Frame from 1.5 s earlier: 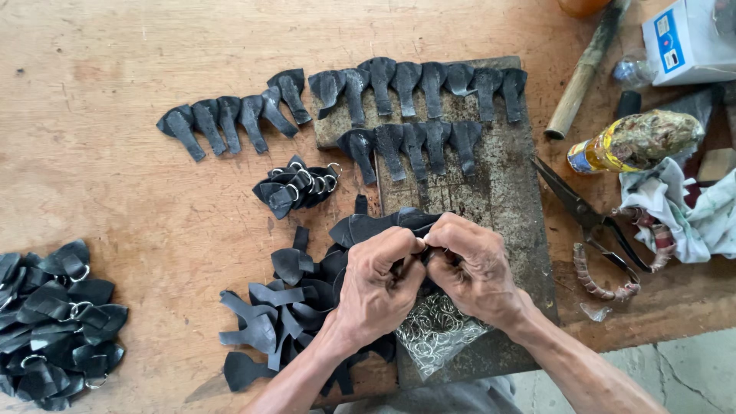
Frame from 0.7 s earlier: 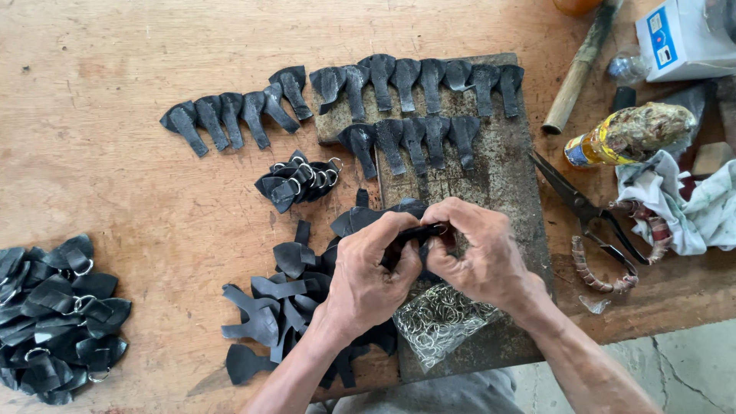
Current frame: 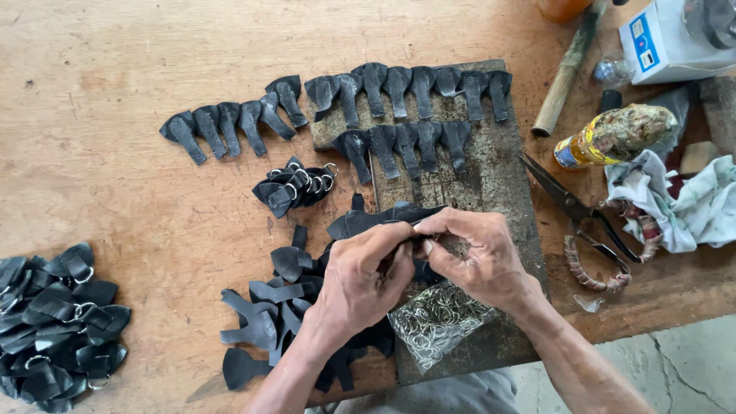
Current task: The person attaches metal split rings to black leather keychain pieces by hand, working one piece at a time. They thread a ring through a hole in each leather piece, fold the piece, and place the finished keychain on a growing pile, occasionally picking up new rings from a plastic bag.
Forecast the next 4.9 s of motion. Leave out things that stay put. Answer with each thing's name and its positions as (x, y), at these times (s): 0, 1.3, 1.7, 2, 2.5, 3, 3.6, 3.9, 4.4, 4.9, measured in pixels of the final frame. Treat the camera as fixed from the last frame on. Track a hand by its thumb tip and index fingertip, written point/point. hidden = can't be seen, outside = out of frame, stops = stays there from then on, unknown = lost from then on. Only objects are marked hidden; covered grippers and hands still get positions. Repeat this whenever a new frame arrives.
black leather piece with metal ring: (412, 240) (422, 252) (301, 197) (288, 191) (279, 197) (270, 203) stops
black leather piece: hidden hidden hidden hidden hidden (416, 215) (416, 215) (416, 215) (418, 211) (427, 229)
silver metal ring: hidden hidden hidden hidden hidden hidden hidden (481, 238) (469, 222) (458, 207)
left hand: (407, 253)/(412, 234) (415, 265)/(419, 250) (318, 201)/(310, 186) (308, 201)/(290, 169) (317, 199)/(325, 167) (441, 271)/(430, 266) (434, 276)/(433, 251) (433, 275)/(439, 236) (433, 271)/(445, 249) (413, 238)/(419, 220)
right hand: (427, 243)/(419, 231) (431, 256)/(423, 241) (457, 231)/(453, 208) (438, 242)/(424, 222) (462, 228)/(450, 209) (491, 288)/(500, 257) (493, 251)/(508, 245) (479, 245)/(491, 240) (462, 208)/(472, 209) (466, 214)/(471, 193)

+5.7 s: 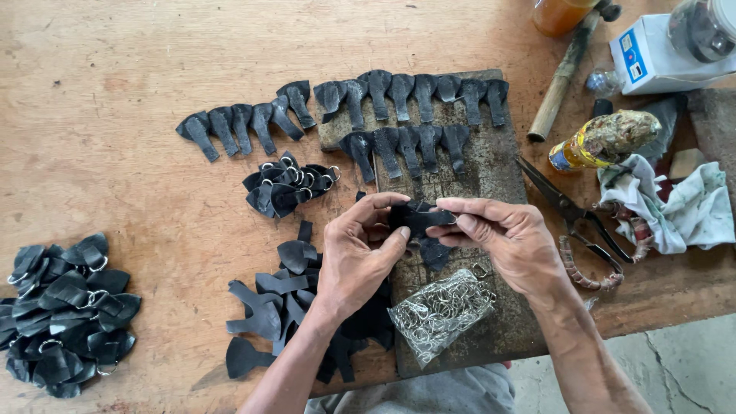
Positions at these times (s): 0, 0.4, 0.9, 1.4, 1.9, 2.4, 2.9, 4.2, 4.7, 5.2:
silver metal ring: (455, 217) (450, 223) (444, 218) (443, 219) (434, 224) (432, 227) (424, 230) (428, 223) (433, 229) (432, 230)
left hand: (407, 232)/(407, 200) (406, 234)/(408, 203) (411, 235)/(412, 204) (416, 229)/(413, 206) (419, 231)/(418, 211) (422, 234)/(419, 217) (414, 233)/(409, 216) (411, 228)/(415, 215) (414, 233)/(433, 213) (437, 248)/(420, 225)
right hand: (463, 224)/(446, 203) (460, 230)/(452, 207) (449, 235)/(447, 207) (447, 237)/(444, 212) (438, 242)/(434, 218) (436, 243)/(433, 221) (427, 247)/(423, 225) (446, 243)/(445, 219) (447, 244)/(447, 224) (439, 240)/(440, 224)

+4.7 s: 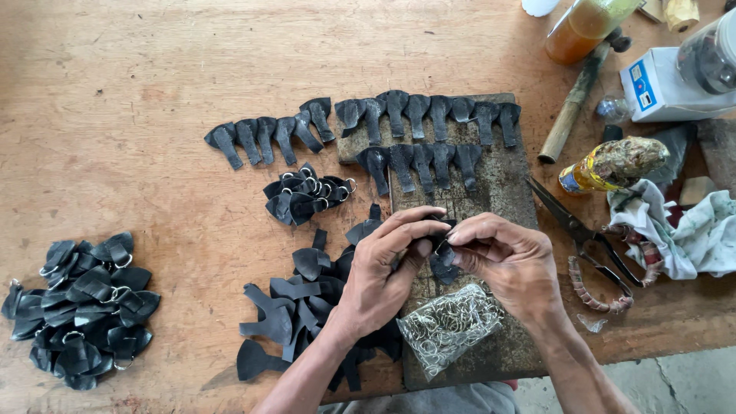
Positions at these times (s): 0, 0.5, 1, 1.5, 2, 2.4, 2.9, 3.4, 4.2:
black leather piece: (432, 233) (428, 239) (427, 233) (430, 232) (439, 233) (439, 232) (439, 233) (433, 238) (419, 242)
silver metal ring: (443, 244) (442, 245) (445, 239) (446, 238) (459, 230) (459, 229) (459, 229) (448, 233) (432, 238)
left hand: (424, 247)/(443, 229) (447, 263)/(430, 240) (430, 245)/(422, 239) (429, 244)/(424, 233) (401, 231)/(398, 210) (385, 214)/(384, 194) (389, 218)/(390, 198) (419, 239)/(424, 227) (419, 249)/(412, 244)
right hand: (455, 260)/(456, 240) (448, 256)/(450, 239) (454, 257)/(447, 219) (447, 249)/(442, 226) (456, 237)/(451, 219) (453, 236)/(450, 221) (455, 235)/(451, 223) (450, 242)/(446, 227) (433, 253)/(432, 233)

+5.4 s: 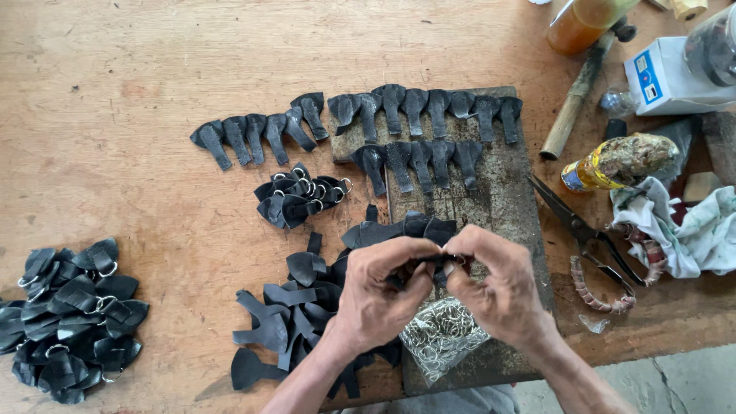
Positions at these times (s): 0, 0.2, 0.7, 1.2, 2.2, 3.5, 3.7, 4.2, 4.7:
black leather piece: (432, 260) (435, 280) (433, 260) (419, 255) (431, 257) (413, 241) (353, 216) (298, 190) (305, 199)
silver metal ring: hidden hidden hidden hidden (458, 257) (432, 242) (371, 212) hidden hidden
left hand: (426, 268)/(437, 255) (430, 282)/(428, 282) (436, 269)/(445, 249) (419, 270)/(425, 250) (430, 274)/(433, 250) (414, 244)/(418, 232) (363, 221)/(363, 211) (315, 201)/(313, 179) (392, 230)/(398, 212)
right hand: (448, 259)/(447, 261) (452, 276)/(445, 271) (452, 270)/(452, 255) (438, 270)/(439, 253) (445, 269)/(448, 251) (443, 253)/(451, 213) (499, 227)/(500, 208) (493, 300)/(479, 272) (487, 286)/(496, 275)

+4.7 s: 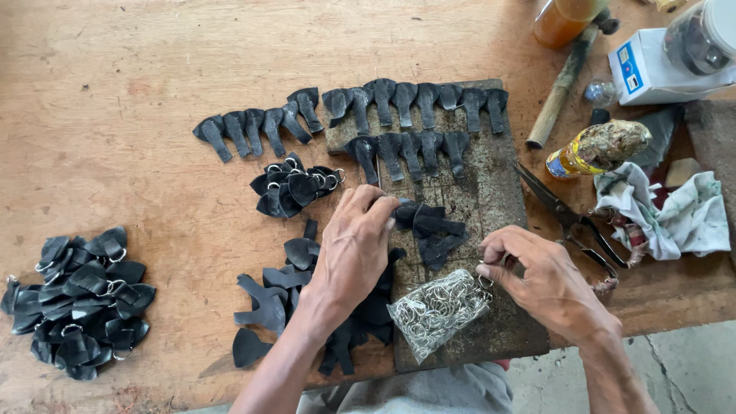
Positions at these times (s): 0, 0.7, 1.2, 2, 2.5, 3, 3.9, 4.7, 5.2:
black leather piece: (432, 222) (432, 222) (441, 218) (416, 216) (416, 217) (415, 223) (421, 221) (418, 219) (427, 216)
silver metal ring: (482, 265) (479, 237) (473, 227) (454, 228) (451, 219) (449, 222) (434, 224) (435, 225) (440, 228)
left hand: (387, 220)/(393, 202) (383, 236)/(396, 215) (434, 235)/(428, 192) (423, 222)/(414, 210) (419, 225)/(423, 207) (417, 230)/(421, 215) (428, 231)/(425, 216) (428, 233)/(425, 204) (441, 247)/(421, 223)
right hand: (480, 274)/(488, 262) (473, 250)/(487, 242) (478, 239)/(477, 222) (464, 241)/(461, 218) (450, 234)/(450, 204) (449, 237)/(447, 212) (440, 240)/(439, 217) (448, 243)/(441, 212) (449, 233)/(448, 221)

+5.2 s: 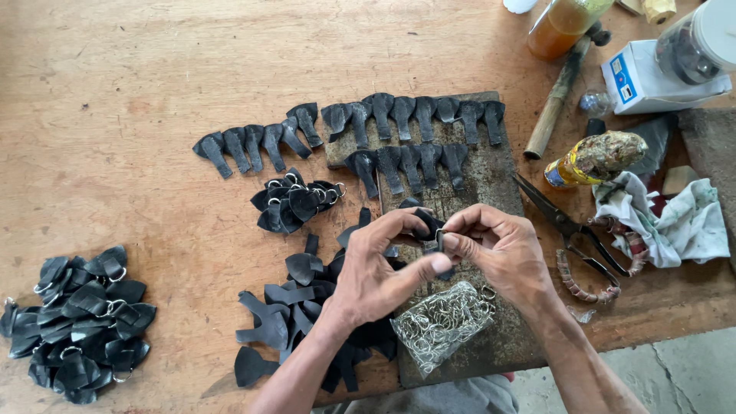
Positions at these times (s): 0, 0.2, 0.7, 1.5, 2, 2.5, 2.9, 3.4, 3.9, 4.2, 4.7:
silver metal ring: (440, 238) (438, 232) (447, 236) (447, 232) (450, 223) hidden hidden hidden hidden hidden hidden
left hand: (442, 258)/(421, 234) (436, 246)/(423, 231) (438, 252)/(429, 237) (435, 250)/(420, 240) (417, 231)/(420, 210) (416, 232)/(421, 213) (416, 231)/(419, 213) (382, 202)/(398, 194) (375, 199)/(396, 195) (374, 199)/(397, 196) (378, 200)/(402, 200)
right hand: (450, 243)/(448, 230) (445, 237)/(444, 228) (448, 254)/(445, 218) (447, 243)/(442, 217) (449, 232)/(442, 214) (450, 228)/(442, 213) (448, 228)/(439, 214) (447, 223)/(440, 211) stops

